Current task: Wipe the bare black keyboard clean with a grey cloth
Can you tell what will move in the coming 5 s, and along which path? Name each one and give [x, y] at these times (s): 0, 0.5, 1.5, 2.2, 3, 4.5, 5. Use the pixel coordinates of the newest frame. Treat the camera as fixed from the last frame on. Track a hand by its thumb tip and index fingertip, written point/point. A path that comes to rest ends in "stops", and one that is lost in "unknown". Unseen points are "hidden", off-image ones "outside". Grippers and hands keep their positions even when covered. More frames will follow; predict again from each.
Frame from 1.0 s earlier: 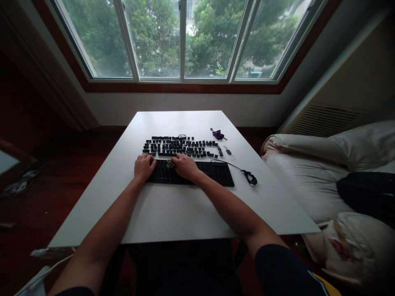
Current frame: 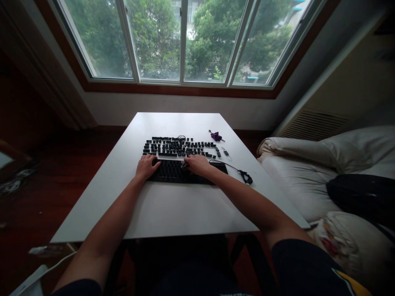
grey cloth: [185, 165] [200, 165] [223, 169] [217, 169] [219, 167] [185, 165] [174, 167]
left hand: [160, 162]/[158, 159] [159, 163]/[157, 160] [158, 162]/[157, 159] [159, 162]/[157, 159] [158, 162]/[158, 159] [156, 161]/[156, 159] [148, 155]/[151, 156]
right hand: [187, 167]/[187, 164] [204, 166]/[203, 162] [225, 172]/[225, 169] [222, 171]/[220, 168] [221, 171]/[222, 168] [187, 168]/[187, 163] [179, 170]/[175, 165]

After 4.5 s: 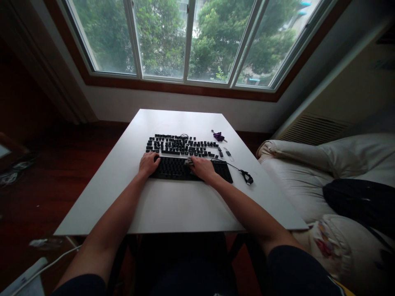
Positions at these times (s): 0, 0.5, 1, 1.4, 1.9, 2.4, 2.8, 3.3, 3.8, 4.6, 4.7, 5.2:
grey cloth: [189, 163] [178, 165] [165, 170] [161, 170] [158, 175] [166, 174] [170, 176] [208, 175] [204, 170] [203, 169] [204, 173] [197, 175]
left hand: [160, 158]/[160, 157] [152, 152]/[155, 153] [151, 152]/[156, 155] [152, 152]/[155, 154] [155, 158]/[159, 159] [159, 159]/[159, 159] stops
right hand: [191, 166]/[191, 161] [183, 168]/[179, 163] [170, 172]/[166, 168] [166, 172]/[162, 169] [163, 179]/[160, 175] [172, 177]/[167, 172] [175, 178]/[171, 174] [213, 177]/[209, 173] [209, 171]/[203, 169] [209, 170]/[204, 168] [210, 175]/[204, 173] [203, 177]/[196, 173]

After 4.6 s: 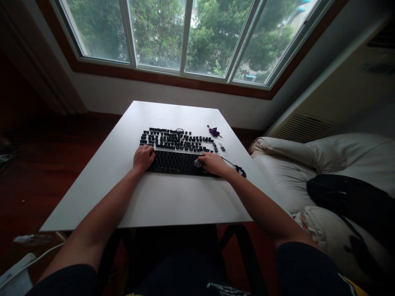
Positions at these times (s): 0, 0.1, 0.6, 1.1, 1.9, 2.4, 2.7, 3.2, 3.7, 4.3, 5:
grey cloth: [198, 164] [199, 167] [192, 169] [219, 167] [206, 174] [224, 168] [221, 162] [225, 165] [221, 155] [151, 150] [154, 152]
right hand: [204, 165]/[199, 163] [205, 169]/[199, 167] [197, 172]/[191, 167] [222, 169]/[218, 165] [210, 177]/[206, 173] [227, 169]/[225, 167] [223, 164]/[222, 161] [225, 167]/[225, 164] [221, 158]/[223, 155] [158, 152]/[152, 149] [161, 152]/[156, 153]

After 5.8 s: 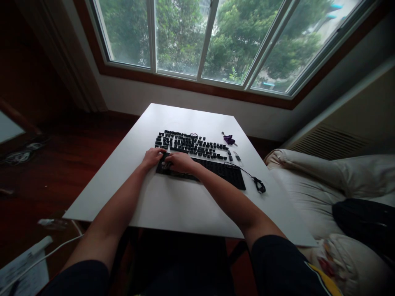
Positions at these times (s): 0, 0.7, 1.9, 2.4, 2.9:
grey cloth: [165, 164] [166, 166] [186, 165] [213, 154] [223, 165]
right hand: [171, 167]/[166, 164] [171, 168]/[166, 166] [189, 167]/[185, 163] [214, 157]/[211, 153] [228, 170]/[223, 164]

